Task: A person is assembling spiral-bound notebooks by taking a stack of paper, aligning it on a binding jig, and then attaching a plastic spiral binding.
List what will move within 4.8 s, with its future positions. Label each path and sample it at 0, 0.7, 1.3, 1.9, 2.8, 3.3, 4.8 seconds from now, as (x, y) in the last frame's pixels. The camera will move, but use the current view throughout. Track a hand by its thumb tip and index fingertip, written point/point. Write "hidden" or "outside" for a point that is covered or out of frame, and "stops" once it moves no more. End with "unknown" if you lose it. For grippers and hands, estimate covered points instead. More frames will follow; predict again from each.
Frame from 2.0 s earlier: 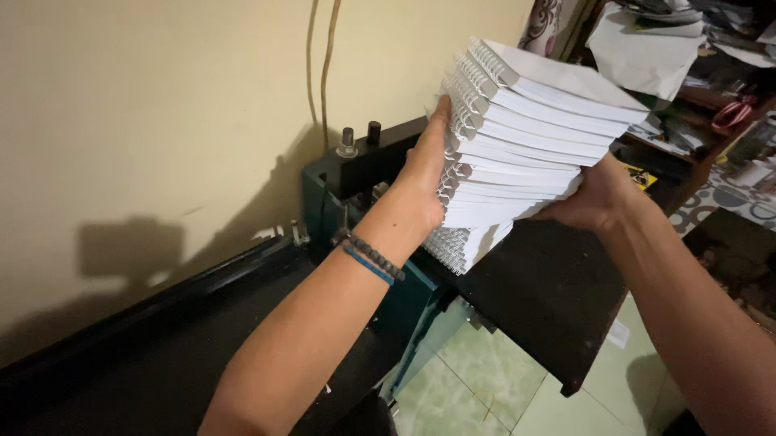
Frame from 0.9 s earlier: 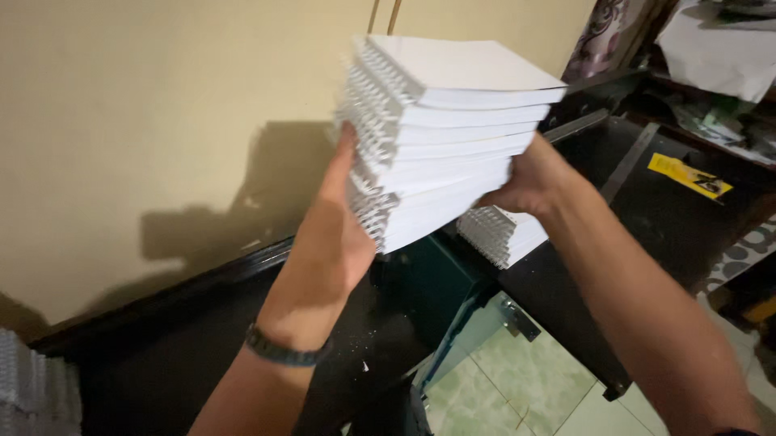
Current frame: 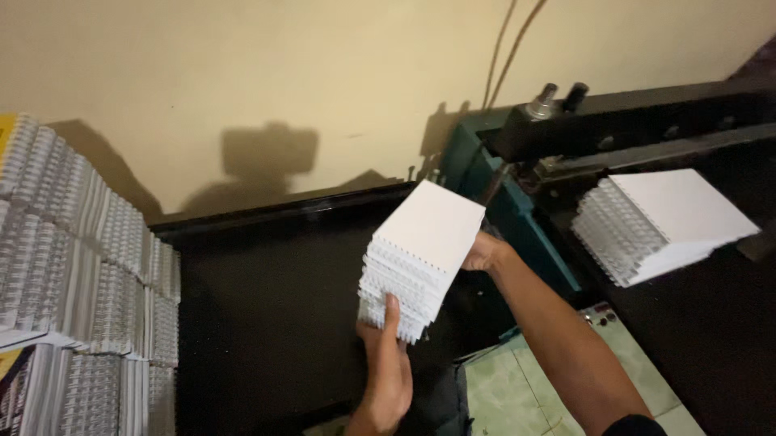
tall stack of white spiral notebooks: (418, 257) (423, 267) (427, 252) (438, 225) (428, 210) stops
short stack of white spiral notebooks: (661, 224) (661, 224) (661, 224) (661, 224) (661, 224) (679, 230) (466, 342)
left hand: (390, 308)/(376, 302) (348, 323)/(333, 307) (377, 268)/(373, 272) (393, 226)/(385, 236) (476, 269)/(485, 259) (594, 268)/(612, 233) (464, 368)/(449, 344)
right hand: (431, 240)/(419, 249) (451, 238)/(435, 242) (454, 278)/(439, 274) (465, 222)/(443, 234) (513, 308)/(500, 292) (764, 290)/(697, 282) (515, 374)/(484, 355)

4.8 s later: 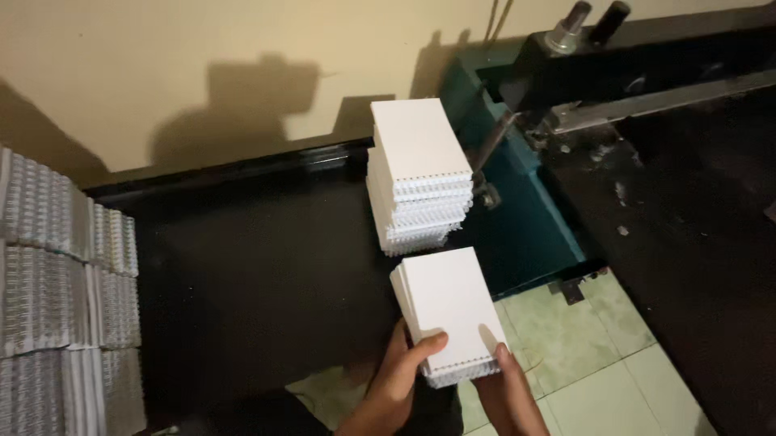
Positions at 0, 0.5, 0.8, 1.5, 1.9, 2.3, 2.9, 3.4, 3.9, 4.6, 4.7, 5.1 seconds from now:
short stack of white spiral notebooks: (449, 315) (456, 277) (453, 271) (446, 285) stops
spiral notebook with yellow cover: hidden hidden hidden (451, 264) (438, 300) (241, 369) (254, 339) (274, 310) (278, 301) (281, 258) (276, 237) (269, 212)
left hand: (445, 343)/(431, 313) (450, 299)/(434, 281) (448, 295)/(426, 280) (328, 410)/(338, 396) (262, 434)/(269, 416) (269, 376)/(253, 330) (257, 345)/(259, 321) (257, 344)/(253, 316) (266, 351)/(233, 327) (287, 309)/(251, 267) (286, 288)/(248, 248) (277, 254)/(243, 221)
right hand: (500, 348)/(468, 323) (494, 300)/(477, 292) (493, 291)/(492, 288) (485, 337)/(476, 324) (486, 312)/(480, 307) (280, 362)/(256, 358) (266, 343)/(254, 320) (272, 281)/(270, 260) (335, 298)/(344, 279) (307, 307)/(323, 257) (303, 287)/(321, 238) (295, 256)/(314, 211)

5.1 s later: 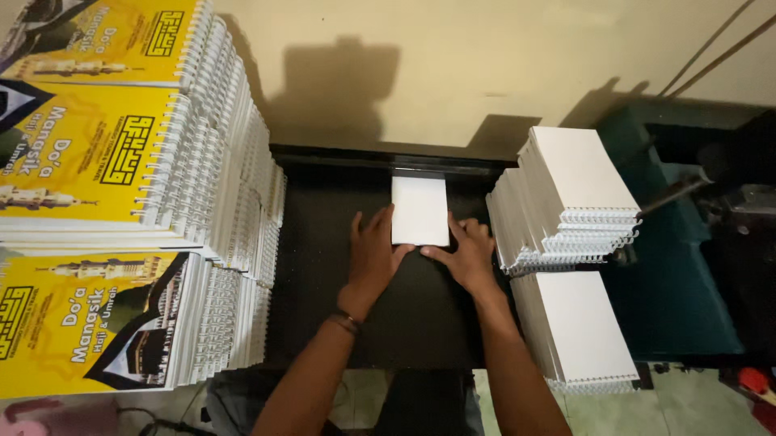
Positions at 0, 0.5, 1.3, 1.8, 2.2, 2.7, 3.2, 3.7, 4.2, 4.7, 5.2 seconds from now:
spiral notebook with yellow cover: (420, 211) (421, 211) (422, 211) (422, 212) (421, 211) (419, 209) (419, 213) (418, 215) (406, 308) (373, 305) (395, 325)
left hand: (416, 251)/(394, 212) (415, 249)/(393, 212) (416, 251)/(392, 213) (415, 253)/(391, 214) (415, 252)/(390, 215) (413, 250)/(390, 214) (414, 254)/(388, 216) (412, 262)/(385, 218) (426, 386)/(411, 325) (384, 355)/(376, 332) (400, 372)/(390, 349)
right hand: (424, 257)/(449, 220) (427, 253)/(449, 218) (427, 254)/(449, 220) (427, 257)/(448, 223) (428, 256)/(449, 222) (428, 258)/(448, 220) (428, 255)/(448, 220) (428, 261)/(447, 226) (444, 334)/(447, 317) (400, 372)/(410, 318) (412, 360)/(437, 298)

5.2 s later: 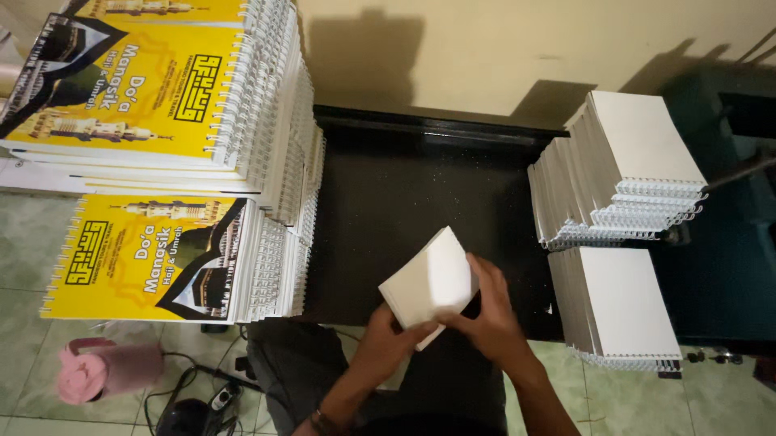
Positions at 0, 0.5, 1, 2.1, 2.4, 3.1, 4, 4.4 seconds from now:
spiral notebook with yellow cover: (429, 285) (412, 273) (437, 269) (442, 272) (442, 270) (448, 301) (149, 250) (142, 255)
left hand: (432, 330)/(422, 308) (400, 316)/(388, 293) (426, 295)/(401, 266) (415, 289)/(410, 279) (408, 294)/(404, 276) (388, 386)/(372, 347) (15, 335)/outside (35, 333)/(21, 310)
right hand: (445, 319)/(472, 262) (517, 268)/(516, 256) (476, 287)/(479, 264) (475, 280)/(471, 264) (481, 285)/(482, 252) (527, 290)/(521, 261) (217, 289)/(243, 215) (200, 338)/(200, 265)

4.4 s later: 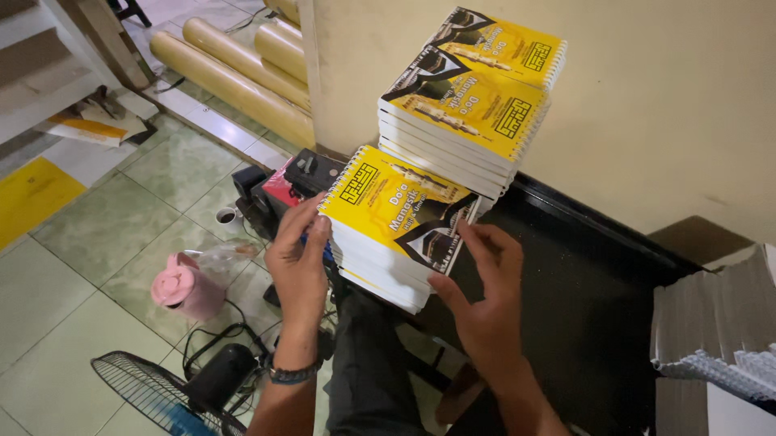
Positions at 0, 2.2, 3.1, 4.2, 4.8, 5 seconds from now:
spiral notebook with yellow cover: (740, 412) outside (590, 349) (552, 329) (556, 324) (571, 298)
left hand: (326, 225)/(324, 207) (542, 354)/(558, 356) (597, 362)/(595, 324) (532, 345)/(521, 310) (541, 362)/(536, 311) (556, 335)/(552, 288)
right hand: (437, 281)/(462, 231) outside (621, 370)/(619, 348) (593, 309)/(602, 297) (548, 379)/(587, 349) (564, 349)/(598, 323)

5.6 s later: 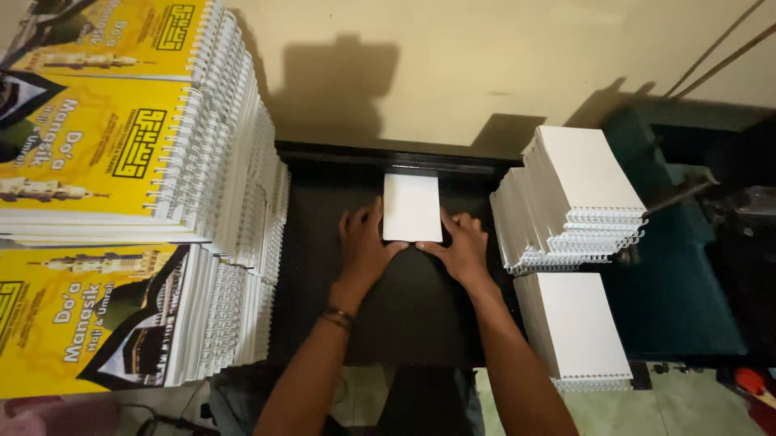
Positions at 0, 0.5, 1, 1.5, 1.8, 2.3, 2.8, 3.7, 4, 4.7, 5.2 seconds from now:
spiral notebook with yellow cover: (411, 207) (411, 208) (411, 207) (411, 208) (412, 208) (413, 208) (405, 278) (430, 295) (422, 278) (399, 290) (396, 298)
left hand: (406, 250)/(378, 204) (404, 249)/(380, 206) (406, 250)/(381, 208) (404, 248)/(378, 209) (406, 249)/(380, 210) (409, 247)/(380, 209) (402, 262)/(384, 244) (401, 303)/(401, 280) (431, 349)/(408, 296) (382, 328)/(379, 312) (366, 329)/(366, 295)
right hand: (419, 250)/(440, 214) (419, 254)/(440, 217) (420, 251)/(440, 214) (420, 251)/(442, 215) (421, 254)/(442, 217) (422, 251)/(442, 217) (432, 264)/(439, 255) (438, 319)/(438, 303) (433, 309)/(425, 296) (468, 295)/(477, 272) (448, 309)/(458, 268)

